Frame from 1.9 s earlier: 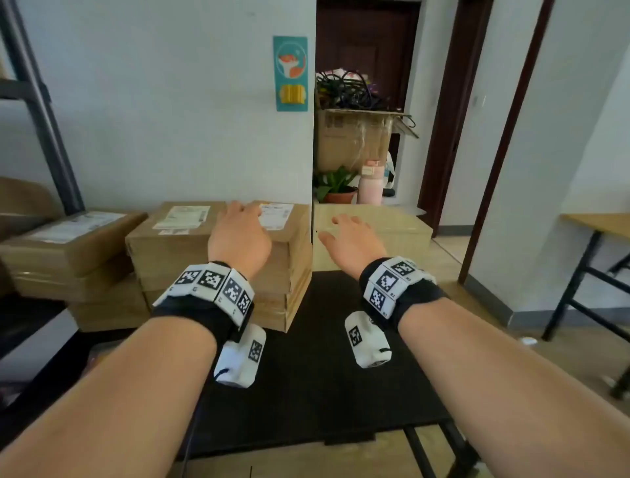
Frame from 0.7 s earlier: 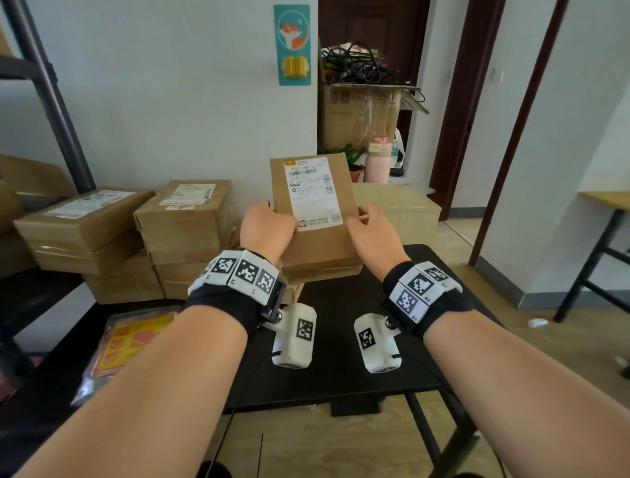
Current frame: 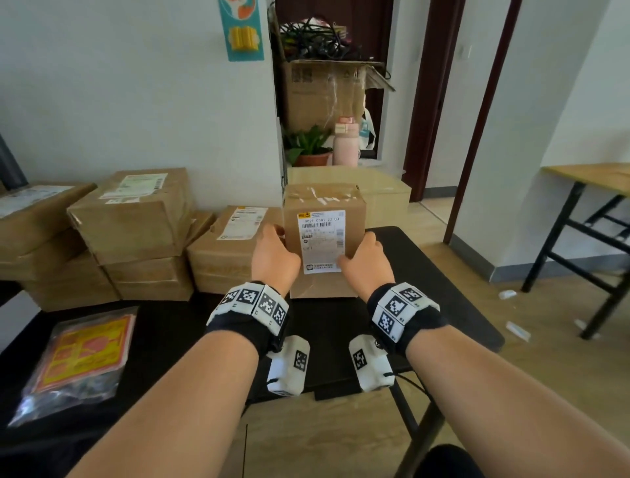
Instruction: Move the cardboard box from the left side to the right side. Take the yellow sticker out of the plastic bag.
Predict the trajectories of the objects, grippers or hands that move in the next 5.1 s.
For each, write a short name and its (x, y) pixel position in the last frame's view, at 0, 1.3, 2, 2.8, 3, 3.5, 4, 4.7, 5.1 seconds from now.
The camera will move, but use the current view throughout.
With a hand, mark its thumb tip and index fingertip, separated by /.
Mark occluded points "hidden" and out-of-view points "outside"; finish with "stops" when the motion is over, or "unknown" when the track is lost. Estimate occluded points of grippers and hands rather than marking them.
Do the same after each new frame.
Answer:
clear plastic bag of stickers: (81, 360) (81, 360) (55, 374) (110, 361) (107, 368) (144, 359) (121, 370) (108, 371) (98, 367)
left hand: (291, 253)/(284, 234) (73, 325)/(80, 311) (34, 377)/(41, 373) (108, 324)/(112, 306) (149, 355)/(143, 338) (146, 346)/(163, 330) (102, 368)/(101, 347) (98, 359)/(113, 345) (91, 354)/(105, 338)
right hand: (342, 256)/(358, 243) (154, 305)/(153, 297) (94, 376)/(107, 367) (187, 302)/(187, 304) (203, 272)/(204, 269) (217, 323)/(226, 322) (211, 307)/(198, 318) (183, 333)/(174, 331) (162, 331)/(160, 327)

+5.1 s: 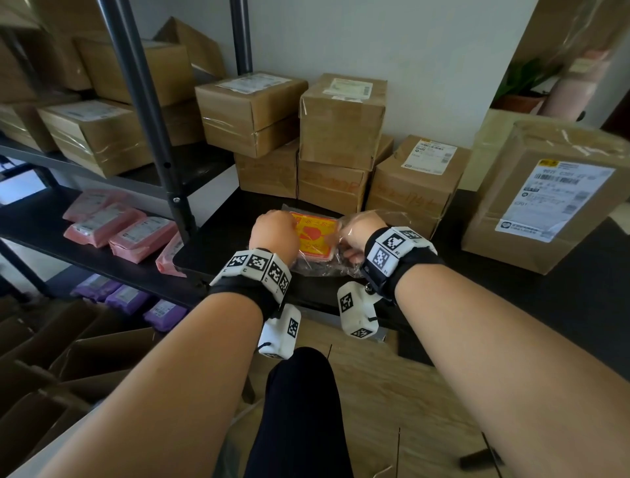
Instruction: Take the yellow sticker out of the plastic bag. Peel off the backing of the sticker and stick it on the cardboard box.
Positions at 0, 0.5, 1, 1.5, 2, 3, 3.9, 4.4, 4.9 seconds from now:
clear plastic bag of stickers: (317, 244) (313, 243) (323, 246) (353, 235) (303, 239) stops
yellow and red fragile sticker: hidden hidden (334, 237) (430, 197) (495, 211) (501, 215) (439, 212) (428, 218) (441, 215)
yellow and red fragile sticker: hidden hidden hidden hidden hidden (445, 228) (335, 221) (331, 228) (319, 227)
left hand: (284, 234)/(291, 226) (282, 229)/(285, 219) (297, 245)/(298, 229) (368, 201)/(360, 199) (467, 220)/(467, 220) (443, 219)/(445, 213) (318, 233)/(309, 228) (326, 253)/(320, 237) (408, 189)/(394, 173)
right hand: (338, 236)/(341, 231) (328, 233)/(333, 229) (363, 236)/(359, 235) (478, 194)/(466, 193) (536, 220)/(533, 219) (516, 230)/(510, 227) (460, 222)/(453, 221) (447, 226)/(442, 227) (461, 221)/(455, 222)

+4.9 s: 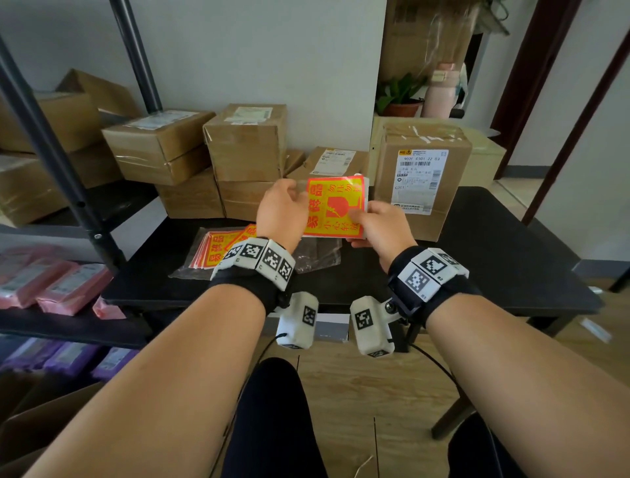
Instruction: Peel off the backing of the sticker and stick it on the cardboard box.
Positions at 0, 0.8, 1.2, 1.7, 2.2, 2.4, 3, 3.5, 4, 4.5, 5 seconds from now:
yellow and red fragile sticker: (335, 207) (373, 238) (384, 245) (379, 241) (401, 233) (405, 221) (439, 199) (459, 182) (446, 195) (426, 216) (416, 194)
white sticker backing paper: hidden hidden hidden hidden (369, 229) (379, 245) (389, 248) (372, 259) (407, 250) (395, 259) (395, 259)
left hand: (303, 190)/(293, 179) (365, 204)/(366, 202) (372, 209)/(371, 211) (371, 200)/(373, 213) (353, 222)/(356, 226) (351, 235)/(357, 239) (353, 235)/(355, 240) (338, 227)/(342, 230) (375, 236)/(374, 228) (368, 231)/(363, 224) (395, 201)/(389, 205)
right hand: (350, 208)/(346, 210) (387, 202)/(380, 202) (382, 203)/(374, 201) (381, 208)/(379, 209) (412, 202)/(408, 200) (433, 194)/(431, 190) (481, 189)/(482, 184) (503, 184)/(504, 180) (489, 198)/(498, 179) (465, 210)/(459, 197) (453, 193)/(443, 197)

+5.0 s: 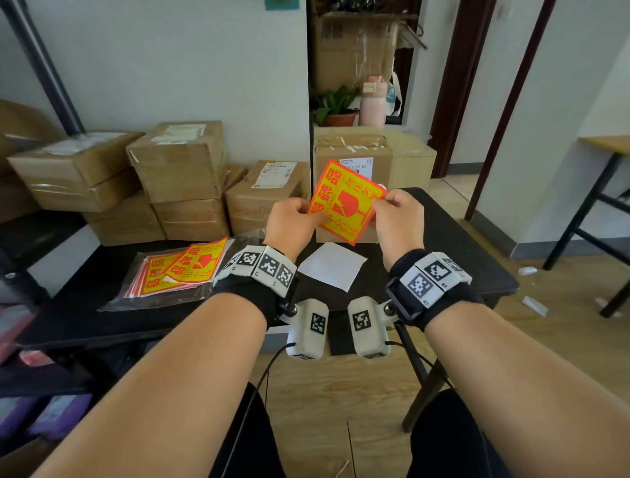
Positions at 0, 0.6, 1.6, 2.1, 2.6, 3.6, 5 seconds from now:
yellow and red fragile sticker: (346, 201) (351, 163) (355, 116) (350, 127) (350, 128) (350, 136) (352, 141)
left hand: (327, 210)/(322, 214) (331, 163)/(327, 159) (330, 120)/(328, 132) (330, 133)/(329, 142) (329, 134)/(325, 141) (328, 139)/(340, 142) (340, 145)/(339, 140)
right hand: (379, 198)/(370, 202) (377, 159)/(375, 156) (379, 119)/(392, 105) (374, 131)/(386, 113) (371, 132)/(382, 113) (374, 142)/(366, 127) (359, 141)/(365, 133)

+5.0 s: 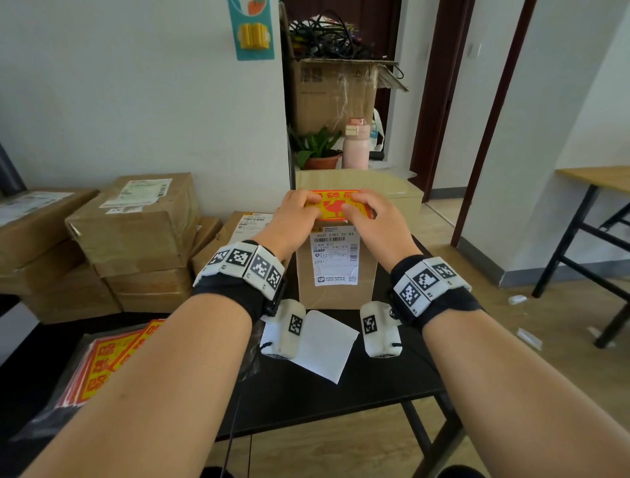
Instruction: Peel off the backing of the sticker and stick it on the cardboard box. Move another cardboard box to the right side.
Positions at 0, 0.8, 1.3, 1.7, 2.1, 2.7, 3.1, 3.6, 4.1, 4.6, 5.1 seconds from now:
cardboard box with shipping label: (336, 251) (336, 251) (336, 251) (341, 252) (382, 237) (397, 212) (397, 211) (385, 212) (400, 211) stops
cardboard box with shipping label: (226, 241) (226, 241) (226, 241) (226, 241) (226, 241) (226, 241) (226, 241) (226, 241) (226, 241) (236, 261) (275, 233)
yellow and red fragile sticker: (337, 205) (336, 206) (336, 206) (340, 204) (382, 193) (398, 174) (398, 174) (383, 171) (399, 173) stops
left hand: (323, 206)/(322, 198) (328, 201)/(331, 189) (339, 198)/(313, 187) (333, 192)/(309, 212) (370, 211)/(371, 191) (393, 195)/(379, 166) (399, 201)/(384, 163) (310, 204)/(304, 187) (234, 252)/(232, 250) (230, 258)/(229, 263) (254, 242)/(252, 239)
right hand: (345, 202)/(350, 191) (356, 197)/(343, 188) (352, 189)/(347, 198) (372, 201)/(391, 206) (421, 197)/(418, 195) (420, 198)/(421, 172) (425, 196)/(440, 162) (382, 173)/(381, 165) (295, 228)/(305, 223) (278, 268)/(287, 253) (311, 245)/(317, 229)

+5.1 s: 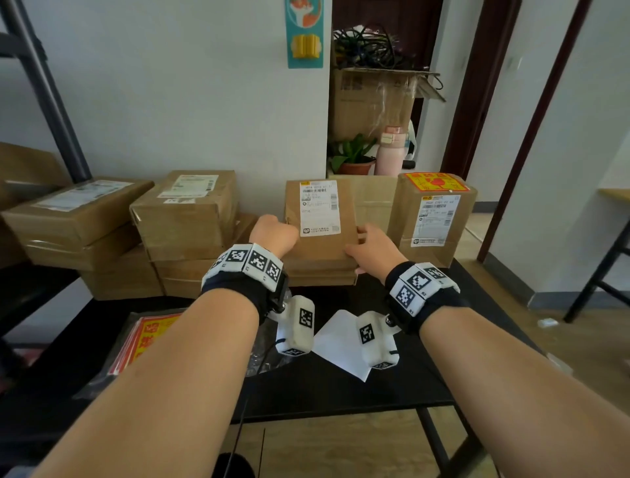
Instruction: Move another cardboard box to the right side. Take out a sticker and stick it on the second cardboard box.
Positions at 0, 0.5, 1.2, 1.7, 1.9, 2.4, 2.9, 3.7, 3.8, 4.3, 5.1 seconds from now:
cardboard box with shipping label: (320, 230) (349, 236) (364, 248) stops
yellow and red fragile sticker: (196, 327) (196, 327) (196, 327) (196, 327) (196, 327) (203, 330) (210, 331) (238, 291) (239, 290) (268, 279) (310, 298)
left hand: (291, 239)/(289, 236) (326, 258)/(315, 237) (321, 262)/(322, 265) (250, 283)/(246, 288) (217, 296)/(219, 302) (184, 335)/(186, 334) (205, 343)/(204, 319) (238, 312)/(224, 272) (239, 306)/(223, 271) (238, 266)/(239, 269) (280, 298)/(282, 290)
right hand: (345, 246)/(351, 231) (387, 270)/(384, 254) (384, 267)/(393, 278) (309, 281)/(312, 284) (285, 303)/(283, 299) (258, 328)/(255, 327) (252, 318)/(251, 317) (263, 275)/(265, 273) (270, 277)/(267, 284) (300, 277)/(296, 278) (328, 267)/(323, 259)

